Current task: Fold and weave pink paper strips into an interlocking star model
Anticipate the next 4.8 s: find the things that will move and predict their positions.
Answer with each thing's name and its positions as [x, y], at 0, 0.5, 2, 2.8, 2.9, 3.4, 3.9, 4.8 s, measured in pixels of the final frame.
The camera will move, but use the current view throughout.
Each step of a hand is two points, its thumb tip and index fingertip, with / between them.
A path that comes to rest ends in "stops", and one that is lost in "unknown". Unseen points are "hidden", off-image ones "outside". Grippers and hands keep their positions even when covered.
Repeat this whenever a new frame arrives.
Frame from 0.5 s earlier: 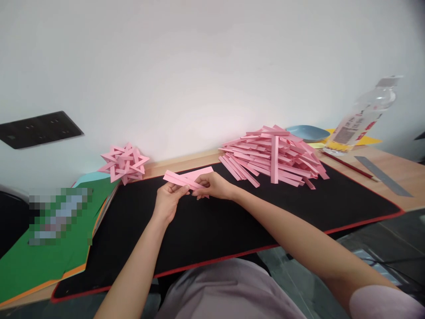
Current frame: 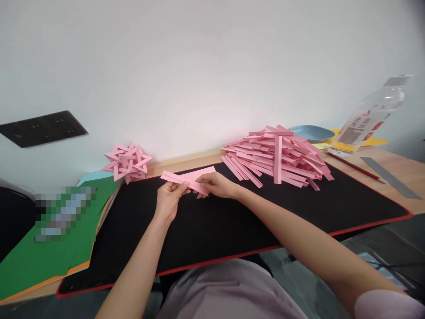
right hand: [201, 187]/[195, 187] [196, 197]/[195, 185] [193, 189]/[195, 183] [193, 188]/[196, 183] [193, 188]/[196, 183] [193, 188]/[196, 183] [194, 188]/[195, 183] [194, 191]/[193, 183]

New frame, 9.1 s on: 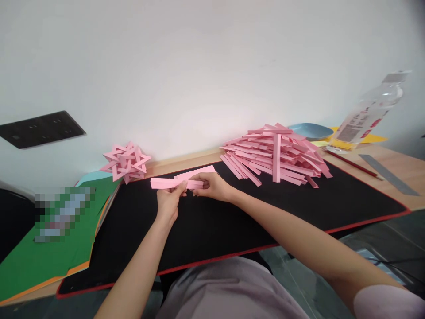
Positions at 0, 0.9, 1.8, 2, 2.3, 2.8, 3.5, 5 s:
pink paper strip: [177, 183] [173, 181] [172, 183] [173, 183] [173, 183] [174, 182] [180, 178] [204, 199]
left hand: [189, 182]/[184, 183] [190, 183]/[187, 184] [190, 181]/[188, 184] [191, 182]/[189, 184] [190, 182]/[188, 184] [191, 182]/[189, 185] [175, 177]/[161, 170] [189, 180]/[191, 183]
right hand: [196, 193]/[189, 184] [191, 191]/[187, 181] [192, 187]/[193, 181] [192, 189]/[194, 182] [194, 188]/[193, 182] [193, 186]/[196, 180] [199, 183]/[196, 177] [193, 199]/[198, 200]

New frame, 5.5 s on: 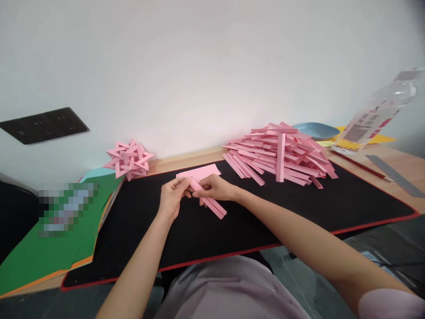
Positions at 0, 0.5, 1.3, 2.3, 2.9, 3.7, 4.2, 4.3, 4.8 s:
pink paper strip: [207, 198] [207, 197] [207, 197] [210, 197] [214, 197] stops
left hand: [192, 178]/[194, 181] [191, 178]/[192, 182] [192, 179]/[192, 182] [196, 184]/[194, 185] [197, 186]/[195, 189] [202, 196]/[201, 188] [200, 196]/[199, 185] [199, 196]/[197, 182] [203, 195]/[203, 194]
right hand: [194, 197]/[199, 198] [194, 197]/[199, 198] [194, 195]/[197, 197] [194, 192]/[199, 196] [194, 192]/[200, 196] [203, 198]/[204, 201] stops

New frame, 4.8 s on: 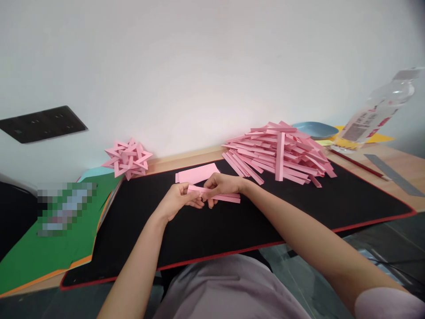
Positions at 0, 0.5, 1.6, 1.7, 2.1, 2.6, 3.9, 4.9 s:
pink paper strip: [214, 194] [213, 196] [202, 189] [202, 189] [201, 189] [197, 187] [190, 182] [183, 180]
left hand: [202, 194]/[202, 193] [203, 191]/[201, 194] [198, 184]/[196, 191] [197, 183]/[196, 190] [197, 182]/[196, 192] [191, 179]/[192, 188] [191, 178]/[189, 187] [190, 177]/[190, 181]
right hand: [204, 200]/[204, 203] [199, 197]/[203, 202] [196, 193]/[199, 199] [196, 192]/[200, 198] [195, 193]/[199, 195] [198, 196]/[198, 195] [195, 191]/[195, 195] [199, 192]/[191, 191]

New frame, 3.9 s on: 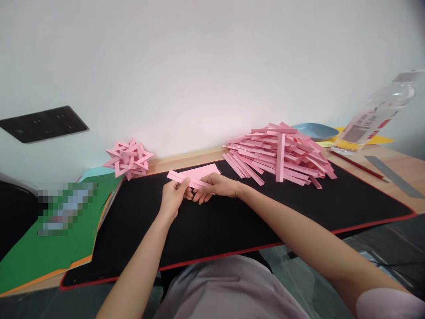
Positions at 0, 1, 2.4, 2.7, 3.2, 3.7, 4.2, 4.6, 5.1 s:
pink paper strip: [191, 183] [184, 181] [180, 181] [179, 181] [182, 180] [196, 189] [202, 193] stops
right hand: [196, 191]/[196, 195] [200, 192]/[192, 191] [198, 188]/[198, 186] [198, 191]/[198, 187] [197, 189]/[201, 193] [197, 192]/[204, 193] stops

